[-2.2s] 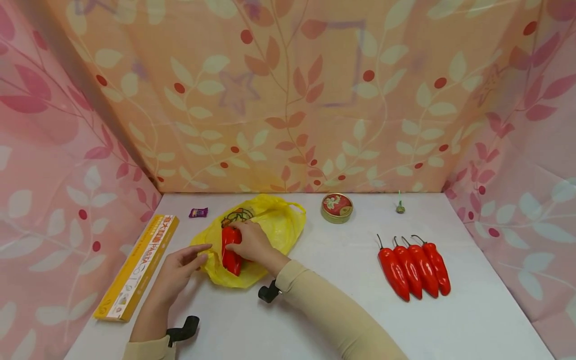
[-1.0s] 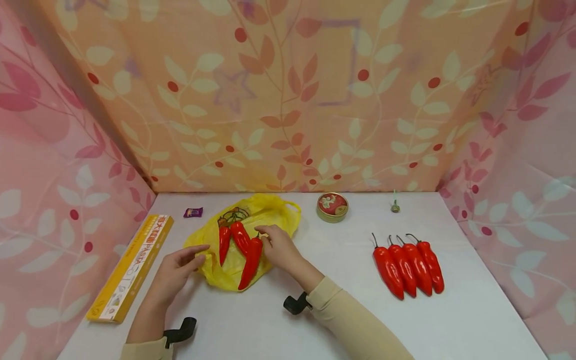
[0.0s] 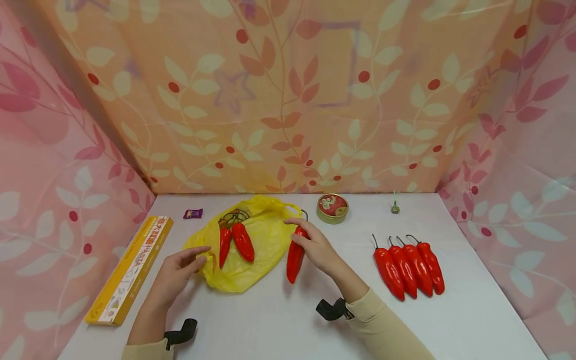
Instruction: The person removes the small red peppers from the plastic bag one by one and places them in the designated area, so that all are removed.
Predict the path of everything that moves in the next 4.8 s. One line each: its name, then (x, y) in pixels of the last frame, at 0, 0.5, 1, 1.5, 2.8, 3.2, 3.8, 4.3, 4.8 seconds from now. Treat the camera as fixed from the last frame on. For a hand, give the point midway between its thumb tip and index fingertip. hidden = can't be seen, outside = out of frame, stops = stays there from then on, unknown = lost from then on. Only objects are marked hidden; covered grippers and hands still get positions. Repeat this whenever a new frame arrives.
small red pepper: (296, 253) (343, 263) (355, 254) (368, 277) (372, 275) (375, 274) stops
right hand: (285, 231) (328, 236) (337, 244) (354, 253) (361, 255) (366, 256) (365, 249) (332, 230) (292, 229)

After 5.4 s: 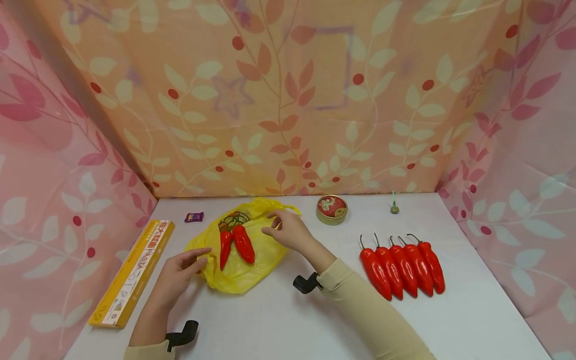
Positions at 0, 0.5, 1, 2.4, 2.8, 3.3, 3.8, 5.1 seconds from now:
small red pepper: (244, 244) (244, 244) (242, 242) (268, 238) (292, 239) (332, 249) (355, 269) (357, 274)
right hand: (262, 226) (243, 229) (234, 233) (259, 233) (280, 230) (326, 232) (346, 254) (342, 247)

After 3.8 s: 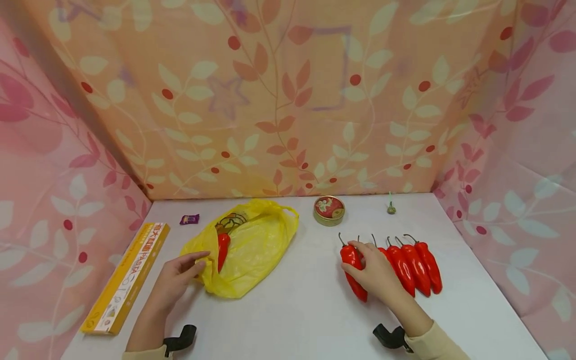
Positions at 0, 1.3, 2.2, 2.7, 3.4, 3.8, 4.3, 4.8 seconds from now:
small red pepper: (222, 250) (222, 250) (222, 250) (222, 250) (220, 253) (225, 247) (236, 244) (262, 240)
right hand: (344, 255) (340, 249) (270, 222) (225, 227) (215, 241) (225, 234) (234, 228) (251, 218)

